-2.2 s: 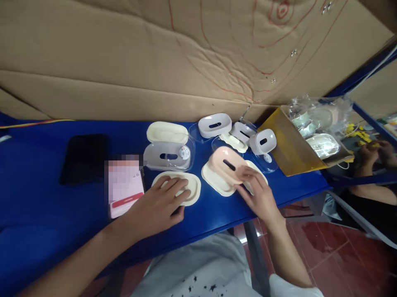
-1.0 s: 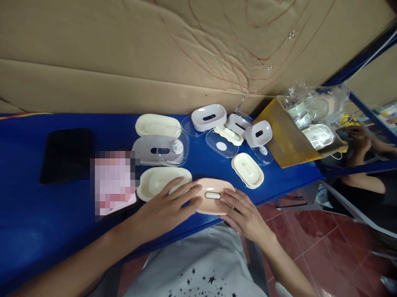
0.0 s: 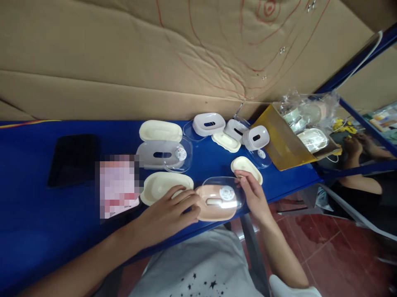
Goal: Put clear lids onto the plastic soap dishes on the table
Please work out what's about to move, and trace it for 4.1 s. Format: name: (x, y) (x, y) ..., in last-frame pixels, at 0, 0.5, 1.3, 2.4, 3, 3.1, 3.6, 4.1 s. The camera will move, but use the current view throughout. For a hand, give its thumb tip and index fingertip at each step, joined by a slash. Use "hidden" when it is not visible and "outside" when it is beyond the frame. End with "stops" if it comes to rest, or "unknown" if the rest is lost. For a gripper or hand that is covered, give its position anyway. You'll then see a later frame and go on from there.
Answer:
pink soap dish tray: (215, 202) (213, 203) (219, 153) stops
gray soap dish tray: (159, 155) (159, 155) (159, 155) (155, 152) (193, 190) (195, 190) (193, 198) (191, 198)
cream soap dish base: (166, 188) (166, 188) (185, 190) (190, 202) (190, 202) (190, 202) hidden hidden
cream soap dish base: (247, 170) (247, 170) (247, 170) (247, 170) (247, 170) (247, 170) (244, 172) (250, 181)
clear lid with sticker: (223, 193) (217, 203) (221, 150) stops
clear lid with sticker: (177, 155) (177, 155) (177, 155) (151, 131) (171, 153) (174, 156) stops
left hand: (196, 214)/(194, 215) (196, 214)/(197, 212) (184, 208)/(187, 205) (134, 148)/(128, 137) (158, 167)/(163, 157) (160, 169)/(166, 161) (182, 215)/(195, 197) (178, 192)/(180, 174)
right hand: (242, 178)/(235, 172) (217, 224)/(211, 200) (208, 177)/(193, 163) (170, 166)/(162, 157) (216, 198)/(203, 191) (216, 197)/(205, 191) (232, 187)/(230, 172) (236, 181)/(222, 169)

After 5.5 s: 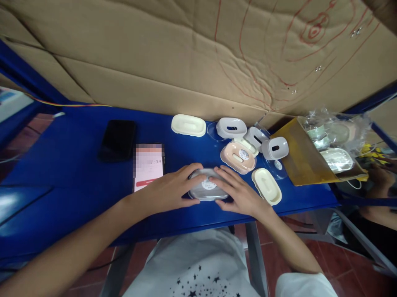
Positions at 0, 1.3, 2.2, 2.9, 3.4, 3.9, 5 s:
gray soap dish tray: (208, 185) hidden (205, 151) stops
gray soap dish tray: (275, 148) (278, 148) (260, 188) (222, 234) (200, 212) (201, 208) (198, 206)
cream soap dish base: (189, 125) (204, 158) (203, 187) (197, 187) (238, 184) (238, 184) (245, 187)
clear lid with sticker: (208, 183) hidden (205, 148) stops
clear lid with sticker: (278, 167) (278, 167) (278, 167) (278, 167) (278, 167) (267, 194) (201, 204)
left hand: (197, 198)/(205, 180) (186, 179)/(194, 177) (189, 207)/(194, 199) (194, 242)/(215, 240) (186, 228)/(198, 216) (191, 222)/(189, 196) (190, 219)/(189, 193)
right hand: (217, 200)/(209, 180) (277, 170)/(277, 158) (249, 199)/(246, 186) (216, 198)/(205, 189) (263, 187)/(257, 176) (259, 208)/(266, 191) (245, 207)/(242, 191)

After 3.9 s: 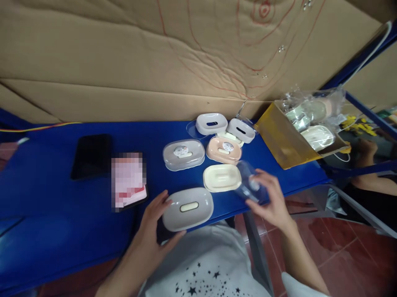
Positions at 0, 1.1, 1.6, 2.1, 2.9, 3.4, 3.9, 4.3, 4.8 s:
gray soap dish tray: (188, 209) (185, 207) (177, 176) stops
gray soap dish tray: (212, 124) (212, 124) (212, 124) (212, 124) (212, 124) (212, 124) (219, 123) (201, 209) (202, 206)
cream soap dish base: (222, 177) (230, 179) (221, 193) (201, 204) (202, 202) (202, 202) (201, 205) (194, 221) hidden
clear lid with sticker: (251, 182) (186, 205) (178, 173) stops
clear lid with sticker: (194, 130) (194, 130) (194, 130) (207, 142) (237, 171) (252, 169) stops
left hand: (178, 225)/(171, 200) (177, 222)/(170, 197) (186, 203)/(194, 189) (186, 223)/(191, 217) (190, 219)/(190, 213) (193, 220)/(190, 215) (189, 221)/(189, 208) (189, 221)/(187, 194) (191, 223)/(196, 203)
right hand: (246, 197)/(250, 179) (234, 199)/(227, 184) (231, 209)/(221, 196) unknown

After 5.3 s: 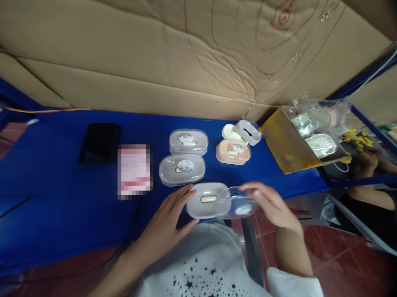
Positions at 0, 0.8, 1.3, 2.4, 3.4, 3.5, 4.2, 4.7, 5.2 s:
gray soap dish tray: (182, 169) (182, 169) (182, 169) (181, 155) (169, 141) stops
gray soap dish tray: (208, 200) (210, 195) (206, 197) (217, 187) (193, 162) stops
gray soap dish tray: (248, 132) (248, 132) (248, 132) (248, 132) (248, 132) (248, 132) (227, 186) (216, 190) (216, 191)
cream soap dish base: (232, 132) (232, 132) (232, 132) (232, 132) (252, 159) (245, 171) (210, 190) hidden hidden
clear lid with sticker: (184, 167) (184, 167) (184, 167) (183, 152) (170, 138) stops
clear lid with sticker: (238, 203) (212, 194) (209, 194) (218, 186) (195, 159) stops
left hand: (193, 216)/(196, 191) (207, 214)/(203, 186) (199, 215)/(200, 190) (190, 187)/(189, 163) (206, 204)/(221, 189) (213, 209)/(228, 195) (202, 206)/(204, 189) (204, 208)/(208, 188) (203, 209)/(210, 197)
right hand: (255, 192)/(243, 189) (217, 170)/(214, 174) (210, 194)/(204, 178) (218, 204)/(215, 185) (248, 172)/(243, 165) (248, 182)/(240, 176) (238, 201)/(230, 193) (223, 206)/(216, 199) (225, 209)/(216, 202)

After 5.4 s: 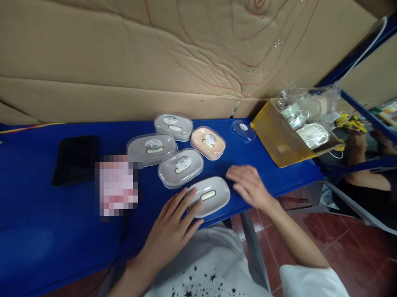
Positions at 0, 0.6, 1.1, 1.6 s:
gray soap dish tray: (208, 196) (208, 202) (205, 206) (209, 203)
clear lid with sticker: (243, 130) (239, 176) (203, 204) (207, 201)
left hand: (199, 216)/(203, 201) (193, 220)/(197, 201) (194, 221)/(196, 194) (196, 218)/(199, 193)
right hand: (232, 183)/(224, 171) (241, 190)/(240, 171) (213, 226)/(203, 207) (219, 221)/(211, 203)

